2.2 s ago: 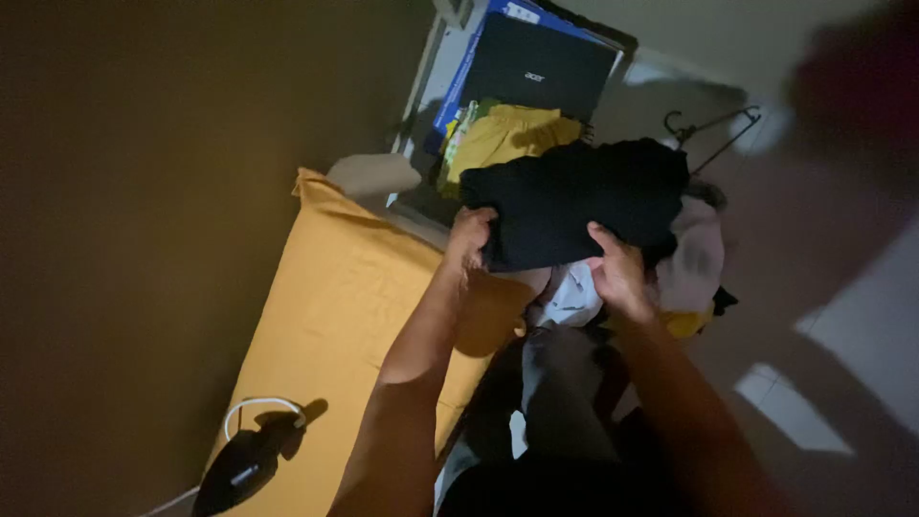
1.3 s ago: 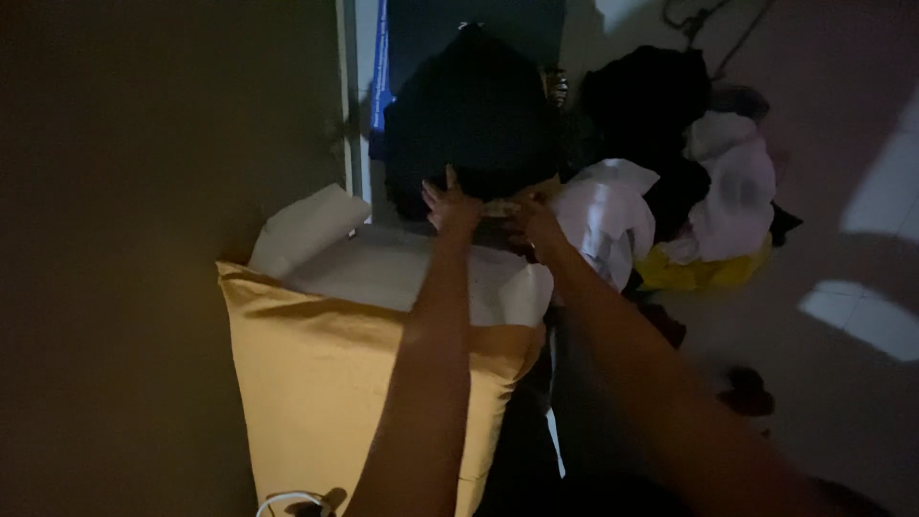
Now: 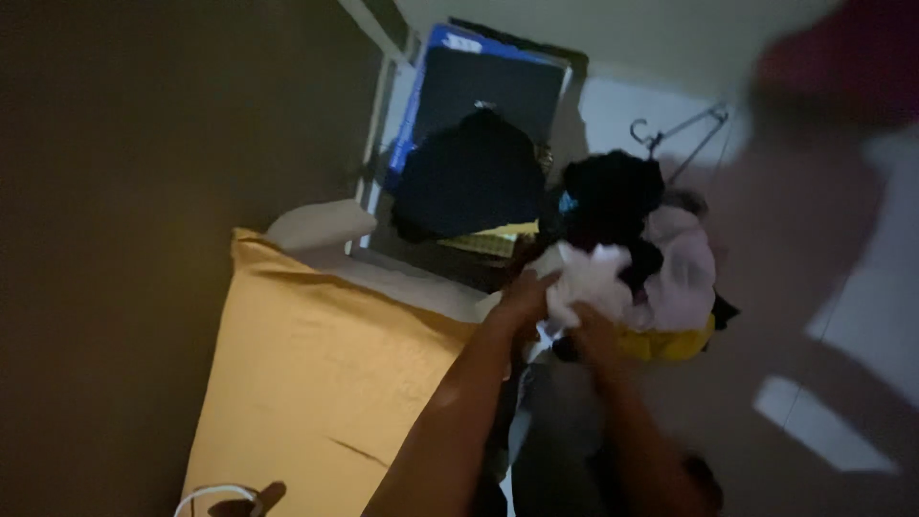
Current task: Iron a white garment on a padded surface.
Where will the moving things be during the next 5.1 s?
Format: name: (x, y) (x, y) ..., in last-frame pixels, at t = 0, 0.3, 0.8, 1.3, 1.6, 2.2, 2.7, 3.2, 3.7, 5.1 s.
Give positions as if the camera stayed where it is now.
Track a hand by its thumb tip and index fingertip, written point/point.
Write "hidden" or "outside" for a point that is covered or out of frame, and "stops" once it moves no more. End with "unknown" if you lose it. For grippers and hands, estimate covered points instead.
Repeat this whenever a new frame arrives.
white garment: (582, 284) (573, 279) (286, 400) outside outside outside outside outside outside outside
left hand: (564, 288)/(551, 242) (516, 306)/(498, 257) (266, 413)/(250, 378) outside outside outside outside outside outside outside
right hand: (579, 278)/(579, 265) (623, 294)/(613, 290) (363, 354)/(342, 356) outside outside outside outside outside outside outside

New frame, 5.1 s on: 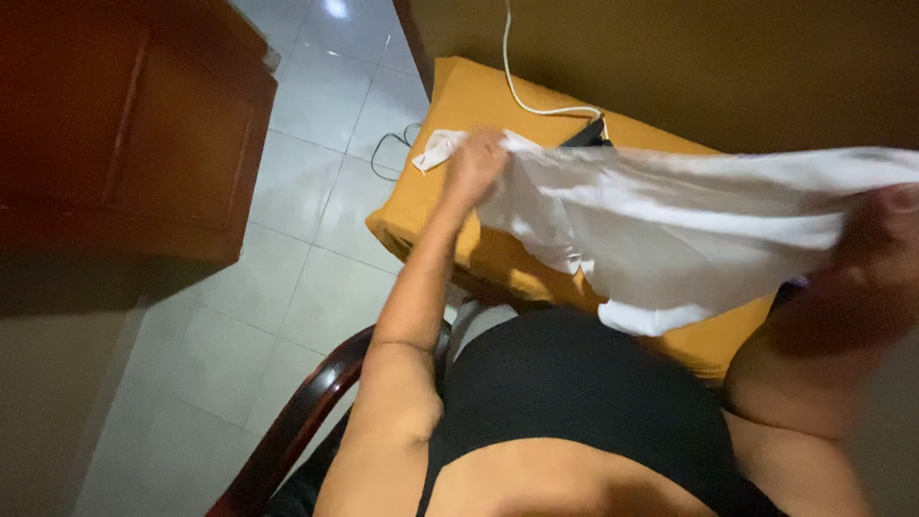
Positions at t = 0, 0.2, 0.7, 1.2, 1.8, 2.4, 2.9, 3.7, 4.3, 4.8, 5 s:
white garment: (653, 230) (654, 189) (583, 233) (635, 200) (601, 231) (597, 244) (604, 234) (594, 242) (605, 246) (623, 251) (609, 256)
left hand: (507, 153)/(515, 144) (439, 89)/(456, 60) (631, 137)/(610, 131) (519, 169)/(525, 168) (572, 198)/(573, 182) (592, 199)/(591, 193) (560, 203)/(562, 187) (573, 201)/(571, 188) (571, 206)/(567, 197) (506, 215)/(508, 210) (520, 210)/(516, 213)
right hand: (804, 169)/(786, 186) (817, 163)/(812, 173) (589, 214)/(600, 139) (802, 135)/(793, 172) (660, 185)/(655, 179) (583, 216)/(586, 153) (628, 227)/(630, 177) (578, 239)/(570, 188) (638, 239)/(632, 193) (655, 220)/(653, 231) (627, 232)/(631, 236)

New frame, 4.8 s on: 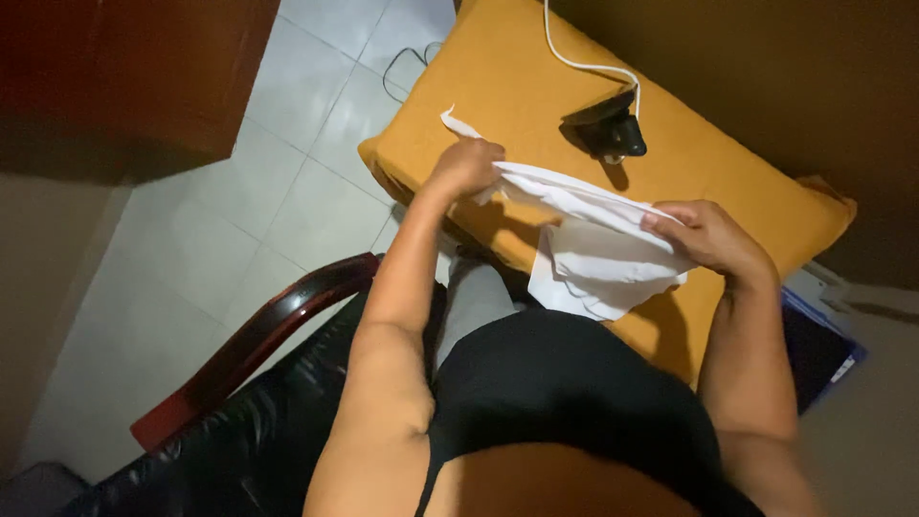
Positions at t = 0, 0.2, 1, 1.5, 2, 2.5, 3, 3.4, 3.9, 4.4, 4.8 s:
white garment: (603, 244) (590, 245) (558, 182) (545, 178) (542, 187) (544, 174) (542, 164) (530, 141) (528, 153) (540, 164) (539, 114)
black clothes iron: (607, 128) (607, 128) (607, 128) (600, 99) (579, 150) (528, 137) (544, 114) (542, 90) (530, 67) (547, 82) (571, 62)
left hand: (493, 177)/(498, 171) (509, 175)/(506, 177) (531, 118)/(535, 103) (493, 125)/(502, 108) (513, 92)/(519, 94) (459, 104)/(449, 120) (472, 79)/(466, 81) (452, 53)/(447, 33) (447, 80)/(450, 80) (483, 70)/(475, 89) (478, 17)/(477, 19)
right hand: (645, 221)/(640, 231) (614, 224)/(618, 228) (608, 182)/(629, 169) (607, 113)/(622, 104) (563, 146)/(583, 132) (506, 139)/(523, 122) (528, 107)/(546, 95) (529, 83)/(547, 72) (515, 61)/(533, 51) (531, 80)/(548, 70) (559, 57)/(582, 45)

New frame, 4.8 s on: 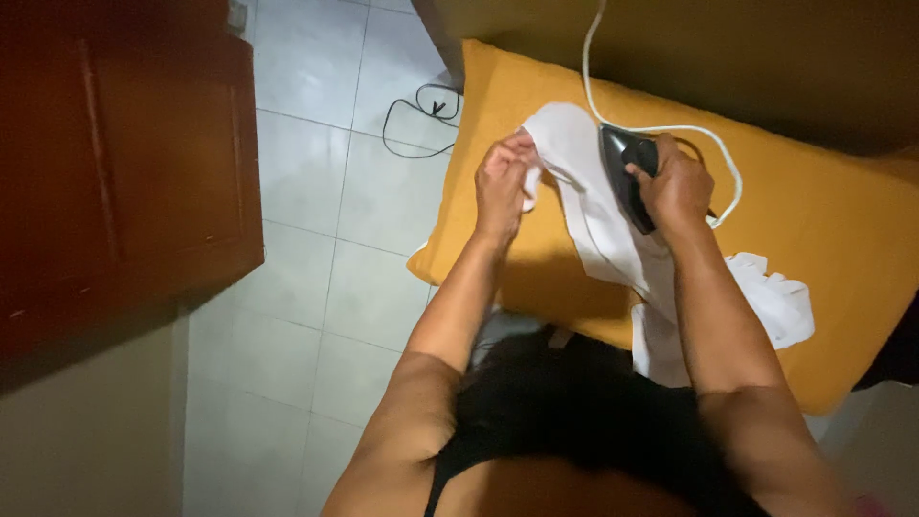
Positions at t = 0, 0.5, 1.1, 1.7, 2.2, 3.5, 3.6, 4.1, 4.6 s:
white garment: (632, 258) (656, 262) (688, 300) (748, 326) (826, 344) (769, 288) (726, 281) stops
black clothes iron: (642, 172) (678, 170) (672, 221) (788, 265) (759, 258) (648, 215) (643, 200) (613, 212) (570, 200)
left hand: (524, 158)/(523, 161) (610, 236)/(612, 244) (667, 285)/(668, 291) (798, 376)/(792, 378) (637, 245)/(612, 225) (536, 179)/(539, 172) (526, 172)/(526, 154) (514, 172)/(512, 159) (497, 169)/(496, 163)
right hand: (626, 169)/(650, 150) (665, 171)/(694, 153) (667, 243)/(677, 222) (776, 280)/(791, 268) (741, 265)/(764, 251) (622, 222)/(634, 199) (617, 205)/(630, 184) (581, 213)/(595, 195) (550, 198)/(553, 184)

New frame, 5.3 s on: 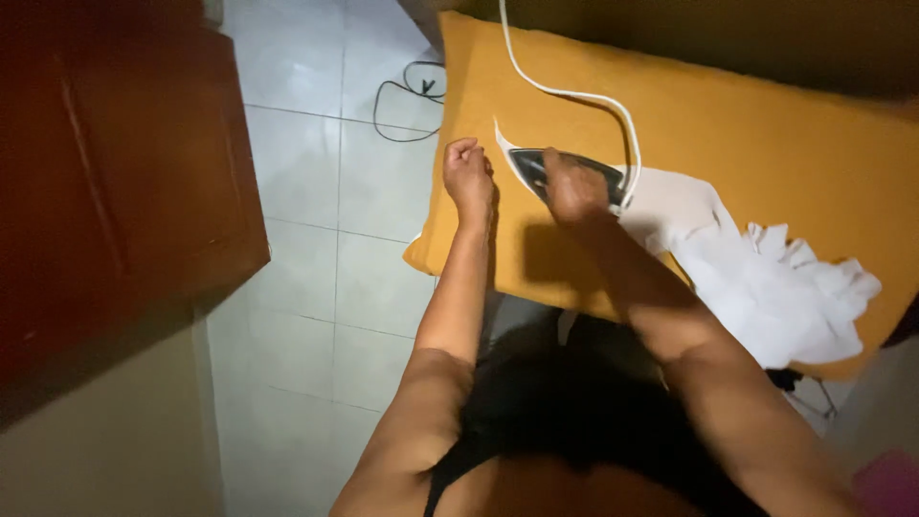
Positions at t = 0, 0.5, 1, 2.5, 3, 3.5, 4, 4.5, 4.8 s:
white garment: (711, 258) (752, 278) (772, 290) (784, 302) (768, 304) (783, 325) (721, 293) stops
black clothes iron: (564, 178) (644, 212) (689, 220) (688, 234) (684, 235) (671, 222) (640, 233) (641, 230) (633, 231)
left hand: (477, 149)/(476, 143) (553, 179)/(535, 187) (560, 189)/(553, 182) (594, 221)/(586, 221) (568, 190)/(583, 173) (454, 126)/(459, 122) (529, 202)/(531, 212) (518, 190)/(502, 194) (524, 187)/(521, 189)
right hand: (551, 180)/(549, 161) (631, 208)/(652, 194) (675, 205)/(704, 197) (669, 224)/(695, 214) (670, 224)/(700, 216) (659, 214)/(687, 206) (624, 226)/(650, 217) (624, 227)/(646, 212) (614, 228)/(635, 214)

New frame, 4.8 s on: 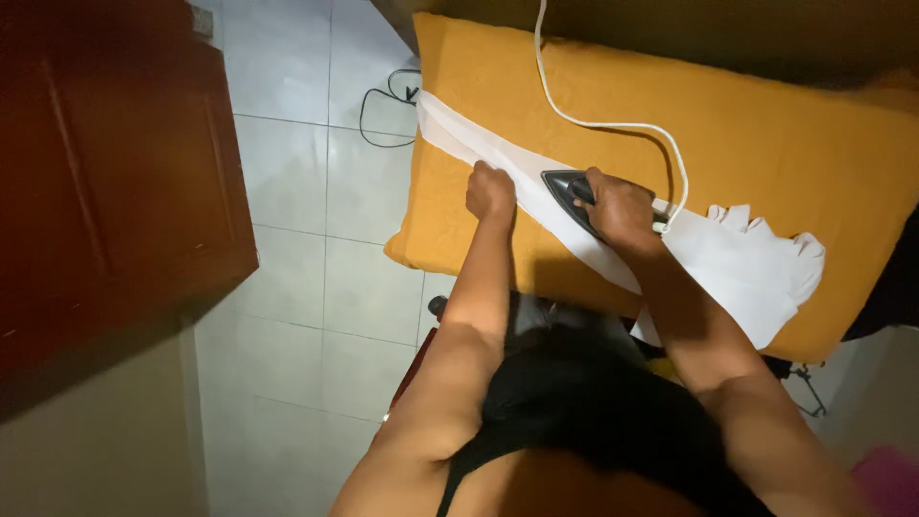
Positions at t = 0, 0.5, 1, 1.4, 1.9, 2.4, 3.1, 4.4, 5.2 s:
white garment: (672, 251) (647, 242) (636, 246) (635, 251) (639, 249) (640, 245) (643, 206) (611, 188) (660, 212)
black clothes iron: (592, 203) (583, 172) (550, 192) (540, 255) (654, 249) (671, 253) (656, 210) (553, 223) (700, 146)
left hand: (493, 170)/(490, 173) (451, 221)/(437, 215) (446, 173)/(437, 163) (486, 167)/(485, 164) (570, 179)/(568, 177) (586, 182)/(589, 175) (561, 136)/(557, 133) (453, 165)/(448, 178) (595, 161)/(585, 171)
right hand: (574, 201)/(593, 186) (561, 174)/(575, 160) (535, 196)/(531, 188) (526, 265)/(520, 255) (628, 242)/(648, 225) (655, 244)/(680, 240) (637, 208)/(654, 193) (532, 224)/(526, 207) (684, 154)/(709, 125)

